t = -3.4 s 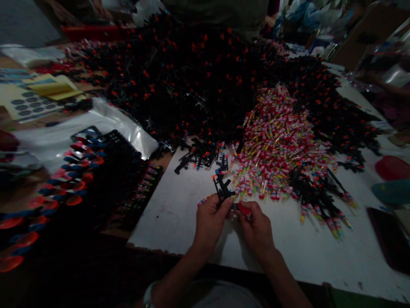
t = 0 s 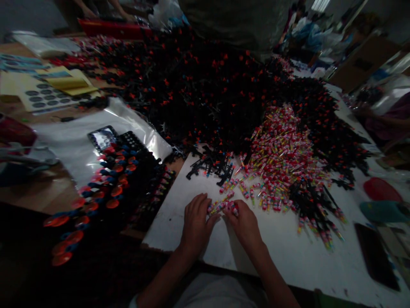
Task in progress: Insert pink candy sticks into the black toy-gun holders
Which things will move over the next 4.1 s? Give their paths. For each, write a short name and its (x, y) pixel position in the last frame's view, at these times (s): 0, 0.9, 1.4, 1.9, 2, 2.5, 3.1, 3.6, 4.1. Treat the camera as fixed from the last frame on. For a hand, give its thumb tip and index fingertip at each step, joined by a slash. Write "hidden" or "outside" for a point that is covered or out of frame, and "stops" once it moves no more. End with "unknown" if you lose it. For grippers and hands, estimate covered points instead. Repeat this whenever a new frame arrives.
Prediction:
bunch of pink candy sticks: (233, 208) (231, 212) (234, 205) (238, 198) (237, 202) (245, 214) (246, 215) (251, 220) (249, 198)
black toy gun: hidden hidden hidden (206, 185) (208, 189) (215, 198) (217, 199) (228, 198) hidden
left hand: (216, 213)/(211, 202) (218, 225)/(223, 218) (192, 173)/(192, 169) (209, 195)/(204, 191) (216, 198)/(212, 194) (226, 204)/(223, 202) (228, 207)/(224, 205) (235, 206)/(232, 205) (229, 172)/(223, 160)
right hand: (229, 208)/(231, 206) (221, 213)/(223, 214) (202, 187)/(199, 190) (233, 198)/(233, 189) (231, 203)/(230, 195) (236, 214)/(237, 212) (237, 214)/(237, 213) (240, 218)/(241, 218) (246, 197)/(245, 189)

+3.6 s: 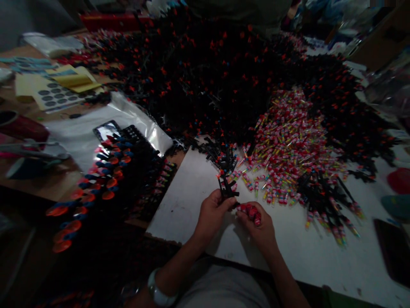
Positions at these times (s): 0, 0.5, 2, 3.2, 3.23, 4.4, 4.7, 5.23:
bunch of pink candy sticks: (251, 213) (251, 190) (249, 200) (245, 201) (245, 202) (247, 210) (244, 215) (255, 218)
black toy gun: hidden hidden (216, 184) (214, 185) (214, 185) (218, 191) (219, 193) (234, 190)
left hand: (234, 199)/(232, 198) (229, 163)/(223, 151) (227, 189)/(226, 187) (227, 186)/(226, 186) (227, 186)/(226, 186) (235, 198)/(230, 192) (235, 198)/(229, 192) (240, 198)/(239, 194)
right hand: (240, 212)/(242, 211) (247, 189)/(246, 181) (236, 200)/(240, 198) (239, 199)/(238, 195) (240, 200)/(238, 196) (238, 207)/(240, 201) (238, 210)/(238, 204) (250, 210)/(253, 206)

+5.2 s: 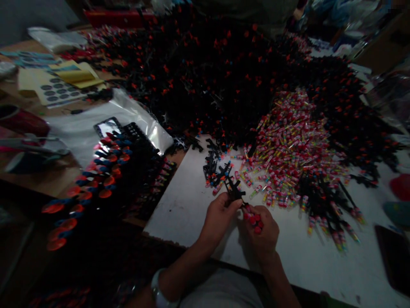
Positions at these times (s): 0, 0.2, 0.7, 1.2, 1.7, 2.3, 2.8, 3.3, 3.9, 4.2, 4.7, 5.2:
bunch of pink candy sticks: (254, 221) (311, 214) (251, 193) (252, 185) (243, 205) (246, 209) (245, 209) (237, 219) (284, 204) (241, 205) (251, 205) (250, 207)
black toy gun: (234, 192) (292, 183) hidden hidden hidden hidden hidden hidden hidden hidden hidden hidden
black toy gun: hidden hidden hidden (226, 180) (210, 198) (211, 196) (211, 195) (209, 194) (272, 183) hidden hidden hidden
black toy gun: (222, 173) (222, 173) (222, 173) (222, 173) (222, 173) (222, 173) (222, 173) (222, 173) (223, 179) (221, 180) (215, 190) (219, 192)
left hand: (239, 200)/(239, 196) (224, 182)/(223, 178) (206, 156)/(199, 152) (215, 189)/(221, 182) (228, 197)/(227, 195) (229, 197)/(227, 197) (230, 195)/(228, 193) (228, 196)/(226, 199) (222, 186)/(219, 180) (227, 187)/(223, 184) (226, 193)/(225, 189) (231, 196)/(229, 195)
right hand: (249, 213)/(252, 209) (296, 202)/(303, 203) (244, 188)/(244, 181) (242, 182)/(244, 174) (231, 203)/(233, 200) (236, 207)/(234, 201) (236, 204)/(235, 200) (231, 214)/(225, 207) (279, 196)/(281, 189) (230, 200)/(230, 195) (242, 203)/(243, 196) (240, 205)/(240, 200)

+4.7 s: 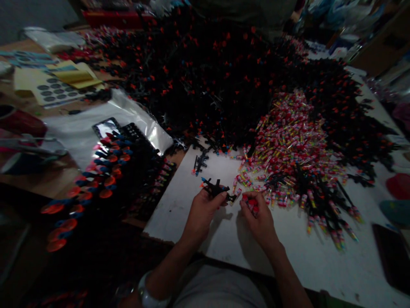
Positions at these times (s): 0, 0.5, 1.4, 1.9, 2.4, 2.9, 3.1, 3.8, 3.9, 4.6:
bunch of pink candy sticks: (252, 204) (251, 206) (243, 216) (248, 214) (334, 213) (254, 202) (255, 211) (251, 208) (252, 208) (249, 213)
black toy gun: (217, 189) (220, 192) (218, 192) (222, 193) (318, 187) hidden hidden hidden hidden hidden
black toy gun: (201, 160) (201, 160) (201, 160) (201, 160) (201, 159) (226, 193) (227, 192) (217, 192) (217, 192) (223, 191)
left hand: (227, 193)/(225, 189) (232, 196)/(230, 194) (228, 196)/(226, 194) (234, 195)/(231, 192) (209, 163)/(202, 158) (220, 195)/(220, 190) (223, 194)/(222, 191) (232, 197)/(231, 195) (233, 197)/(232, 196) (237, 195)/(235, 193)
right hand: (242, 203)/(244, 196) (240, 205)/(240, 200) (238, 213)/(234, 202) (239, 210)/(243, 203) (319, 204)/(327, 195) (242, 195)/(239, 190) (242, 206)/(239, 197) (240, 206)/(238, 199) (241, 205)/(238, 198) (241, 207)/(245, 199)

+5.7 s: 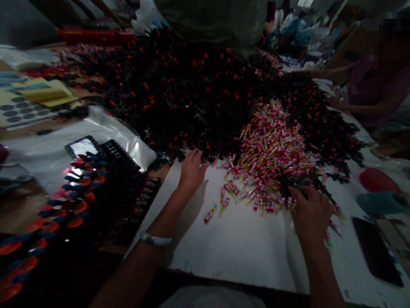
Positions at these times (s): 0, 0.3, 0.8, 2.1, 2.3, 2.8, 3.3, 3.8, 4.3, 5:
bunch of pink candy sticks: hidden hidden (240, 192) (254, 218) (252, 219) (249, 223) (245, 227) (245, 225) (239, 233) (278, 212)
left hand: (208, 163)/(203, 152) (212, 157)/(208, 144) (204, 180)/(202, 179) (220, 204)/(218, 200) (218, 204)/(216, 199) (221, 208)/(226, 209) (225, 210)/(224, 209) (223, 209)/(222, 208) (222, 207)/(219, 206) (185, 182)/(196, 172)
right hand: (296, 199)/(288, 187) (233, 188)/(230, 179) (233, 191)/(230, 182) (241, 213)/(240, 212) (241, 219)/(240, 219) (233, 221)/(225, 215) (235, 221)/(229, 212) (233, 218)/(228, 210) (228, 224)/(227, 211) (269, 205)/(267, 199)

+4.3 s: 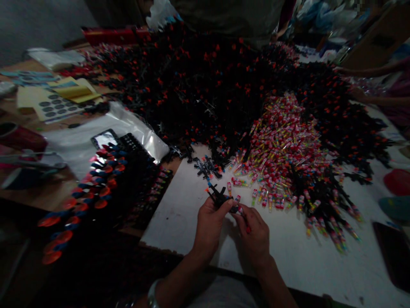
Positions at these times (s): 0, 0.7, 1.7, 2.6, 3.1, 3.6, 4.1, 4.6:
bunch of pink candy sticks: (246, 225) (288, 209) (244, 217) (248, 219) (251, 220) (249, 222) (254, 226) (256, 201)
black toy gun: hidden hidden (216, 190) (219, 193) (219, 194) (221, 195) (236, 192) hidden
black toy gun: hidden hidden (208, 177) (208, 177) (208, 177) (208, 177) (208, 177) (216, 181)
left hand: (230, 199)/(227, 198) (194, 173)/(205, 164) (222, 196)/(220, 192) (230, 198)/(223, 195) (230, 199)/(222, 196) (232, 200)/(224, 197) (248, 203)/(239, 200) (209, 186)/(212, 176)
right hand: (235, 216)/(235, 203) (278, 200)/(276, 195) (235, 212)/(233, 203) (239, 212)/(238, 209) (238, 213)/(238, 211) (239, 214)/(236, 210) (245, 216)/(245, 217) (252, 194)/(249, 189)

